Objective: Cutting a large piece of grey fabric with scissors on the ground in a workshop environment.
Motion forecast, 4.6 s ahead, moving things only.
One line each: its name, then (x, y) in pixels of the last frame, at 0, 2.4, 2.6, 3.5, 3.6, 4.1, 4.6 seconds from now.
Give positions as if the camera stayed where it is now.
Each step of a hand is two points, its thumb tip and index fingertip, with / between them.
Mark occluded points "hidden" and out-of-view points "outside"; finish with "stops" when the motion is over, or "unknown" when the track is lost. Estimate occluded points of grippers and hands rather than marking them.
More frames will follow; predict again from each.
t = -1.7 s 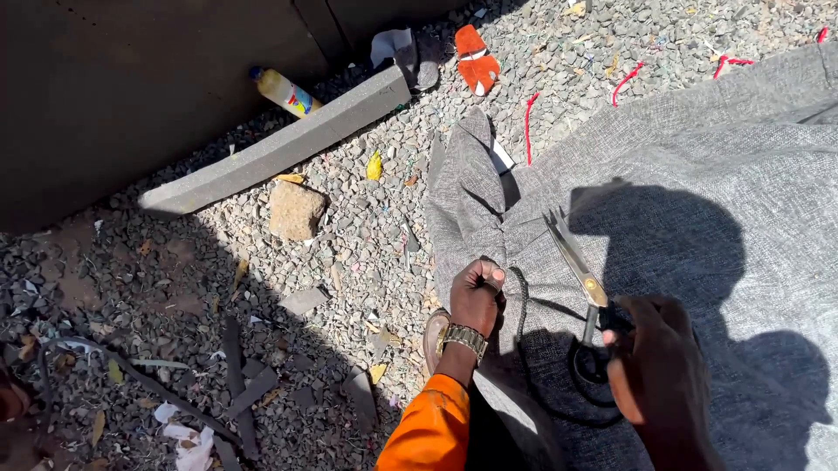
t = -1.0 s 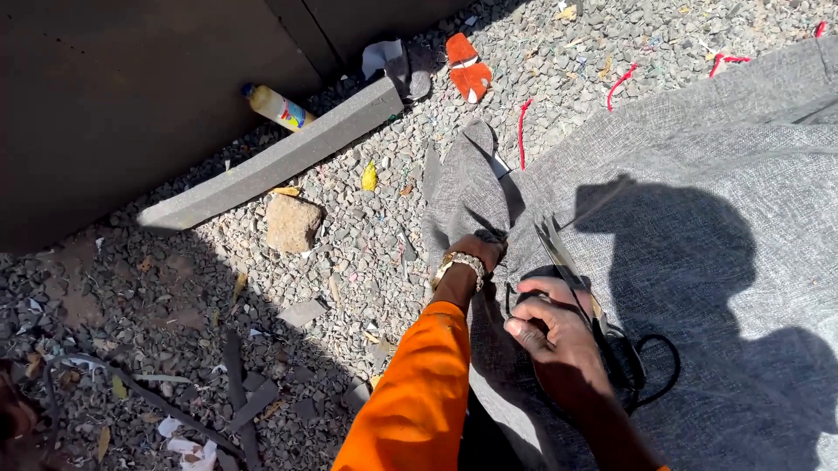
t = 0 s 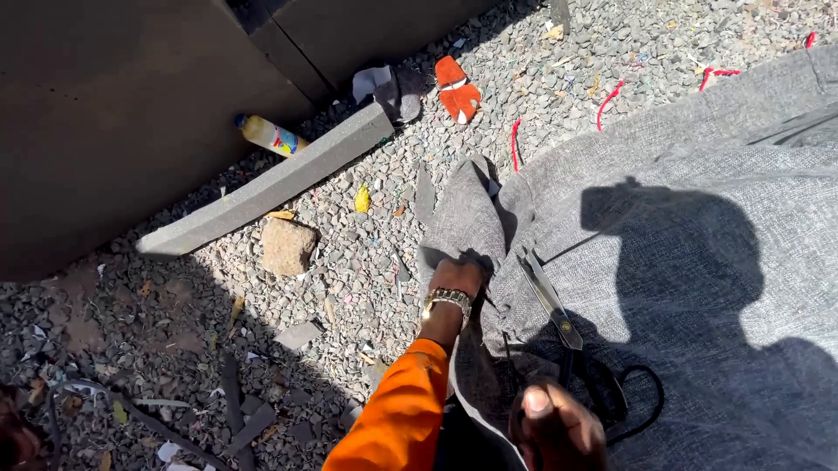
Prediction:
large metal scissors with black handles: (567, 330) (515, 336) (512, 340) (511, 343) (511, 343) (500, 332) (509, 314)
large grey fabric: (648, 281) (644, 248) (642, 250) (633, 251) (633, 252) (628, 250) (625, 240)
black cord: (635, 429) (647, 391) stops
left hand: (468, 272)/(467, 273) (464, 315)/(476, 296) (453, 295)/(449, 293) (474, 297)/(452, 302) (475, 298)/(452, 304) (474, 299)/(465, 302) (490, 284)/(482, 289)
right hand: (537, 393)/(532, 446) (538, 356)/(519, 351) (536, 369)/(517, 358) (530, 379)/(521, 356) (531, 383)/(520, 357) (507, 361)/(506, 341) (532, 350)/(521, 328)

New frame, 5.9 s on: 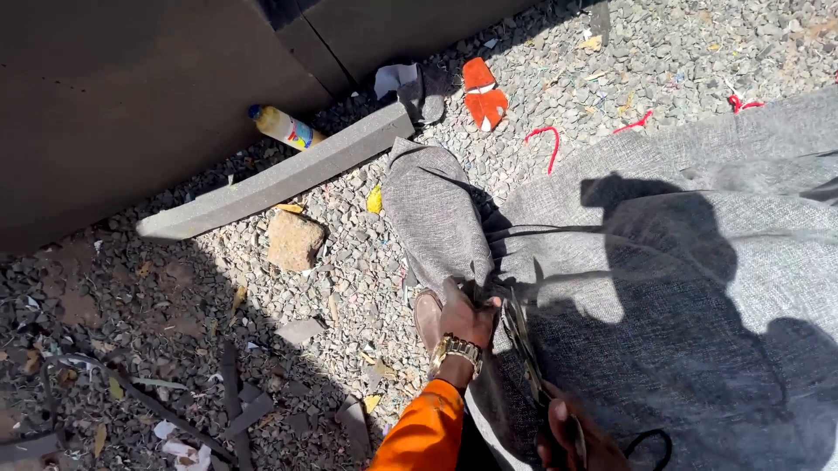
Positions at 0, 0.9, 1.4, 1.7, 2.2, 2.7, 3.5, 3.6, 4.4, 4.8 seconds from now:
large metal scissors with black handles: (532, 369) (519, 380) (517, 369) (512, 352) (517, 352) (578, 210) (521, 358) (521, 360) (514, 352) (507, 342)
large grey fabric: (648, 281) (639, 285) (637, 289) (639, 289) (633, 286) (631, 276) (639, 272) (639, 272) (631, 276) (627, 276)
left hand: (494, 306)/(467, 295) (476, 311)/(471, 304) (477, 310)/(465, 302) (486, 327)/(483, 320) (499, 314)/(481, 328) (493, 321)/(482, 323) (484, 313)/(480, 315) (480, 301)/(477, 302) (464, 291)/(458, 294) (478, 298)/(473, 294)
right hand: (562, 407)/(536, 386) (545, 409)/(530, 392) (531, 389)/(520, 376) (518, 373)/(513, 359) (528, 368)/(520, 364) (610, 284)/(613, 310) (545, 376)/(534, 364) (544, 377)/(533, 366) (533, 372)/(517, 363) (519, 361)/(513, 346)

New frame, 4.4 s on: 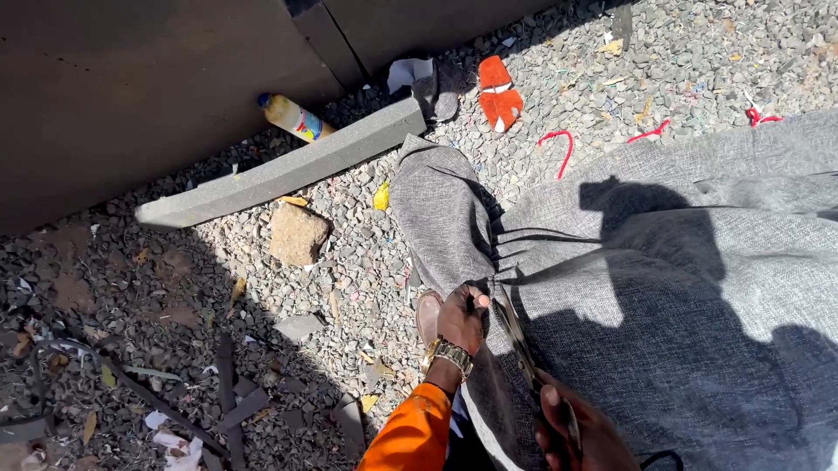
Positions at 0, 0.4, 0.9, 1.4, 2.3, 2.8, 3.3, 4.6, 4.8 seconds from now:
large metal scissors with black handles: (526, 362) (520, 352) (521, 346) (666, 216) (530, 355) (533, 359) (527, 352) stops
large grey fabric: (648, 288) (643, 288) (644, 291) (631, 283) (648, 287) (643, 286) stops
left hand: (472, 294)/(467, 297) (487, 302)/(482, 298) (499, 307)/(484, 316) (503, 317)/(495, 300) (487, 297)/(496, 293) (488, 289)/(487, 289) (474, 290)/(480, 289) (488, 290)/(495, 288) (489, 285)/(494, 288)
right hand: (548, 385)/(529, 373) (534, 374)/(525, 356) (542, 357)/(529, 367) (688, 308)/(642, 302) (553, 386)/(539, 369) (554, 388)/(539, 362) (536, 399)/(536, 357) (545, 402)/(531, 368) (550, 397)/(534, 366)

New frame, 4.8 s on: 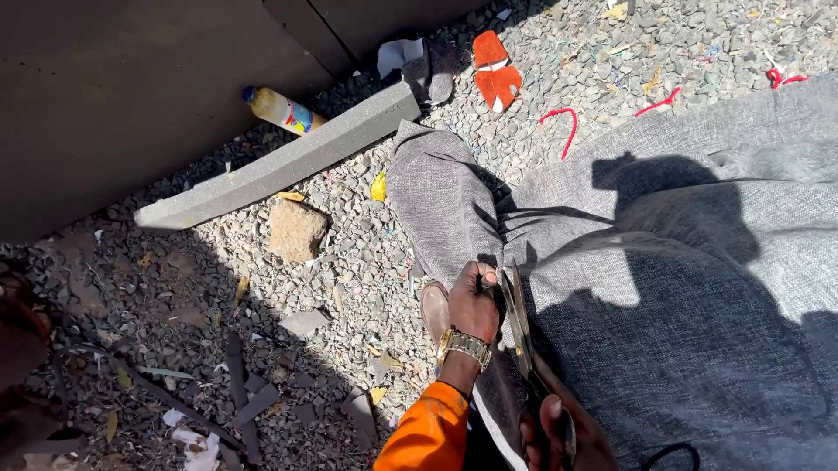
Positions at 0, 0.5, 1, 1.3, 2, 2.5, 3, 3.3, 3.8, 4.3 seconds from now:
large metal scissors with black handles: (524, 353) (525, 346) (552, 272) (530, 347) (517, 335) (527, 332) (523, 343) (521, 340) (507, 323) (513, 323)
left hand: (488, 278)/(493, 280) (491, 282)/(495, 282) (496, 293)/(490, 275) (485, 291)/(469, 266) (481, 282)/(474, 269) (498, 266)/(497, 265) (480, 275)/(467, 255) (463, 273)/(466, 260) (476, 271)/(479, 262) (477, 269)/(484, 266)
right hand: (551, 397)/(536, 362) (546, 382)/(536, 355) (574, 327)/(557, 277) (563, 390)/(542, 350) (544, 361)/(530, 336) (546, 361)/(534, 331) (544, 378)/(532, 343) (543, 368)/(529, 340) (527, 361)/(522, 327) (508, 367)/(526, 319)

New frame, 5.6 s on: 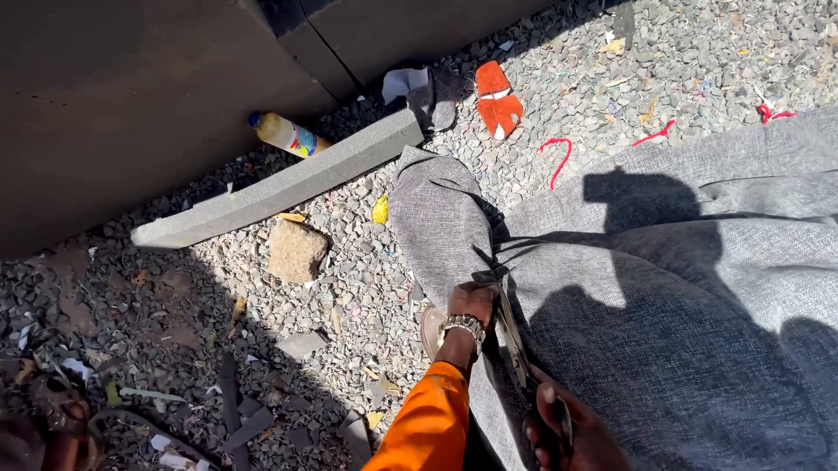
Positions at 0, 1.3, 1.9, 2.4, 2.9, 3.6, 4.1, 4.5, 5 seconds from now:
large metal scissors with black handles: (521, 364) (523, 347) (522, 346) (529, 335) (534, 336) (528, 342) (525, 353) (523, 347) (519, 350)
left hand: (482, 302)/(493, 295) (488, 267)/(485, 287) (483, 274)/(484, 285) (480, 269)/(477, 276) (456, 252)/(457, 275) (481, 256)/(472, 265) (465, 277)/(459, 277) (478, 282)/(461, 262) (476, 272)/(469, 269)
right hand: (542, 383)/(524, 368) (527, 391)/(536, 344) (541, 369)/(531, 340) (533, 363)/(536, 326) (550, 388)/(548, 336) (546, 379)/(536, 347) (549, 386)/(535, 355) (545, 392)/(538, 354) (545, 376)/(529, 350)

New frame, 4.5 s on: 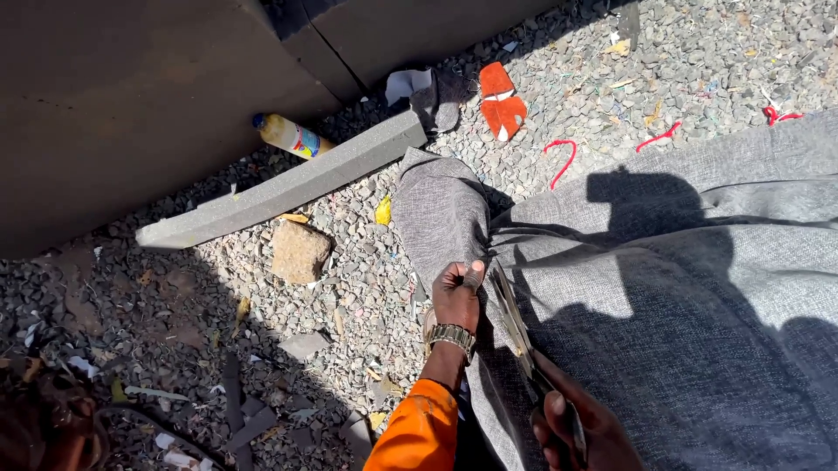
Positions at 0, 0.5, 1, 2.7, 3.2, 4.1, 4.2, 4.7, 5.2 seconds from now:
large metal scissors with black handles: (524, 353) (519, 356) (513, 347) (531, 321) (526, 368) (509, 360) (510, 361) (496, 356) (496, 328)
left hand: (479, 285)/(462, 265) (477, 275)/(470, 272) (476, 279)/(470, 266) (489, 289)/(487, 292) (458, 276)/(439, 256) (458, 274)/(430, 258) (459, 275)/(433, 257) (451, 294)/(447, 270) (454, 254)/(456, 279)
right hand: (545, 399)/(538, 360) (546, 383)/(530, 356) (529, 381)/(526, 347) (496, 373)/(535, 323) (565, 427)/(544, 381) (525, 415)/(521, 369) (524, 413)/(518, 369) (512, 384)/(497, 365) (501, 353)/(489, 346)

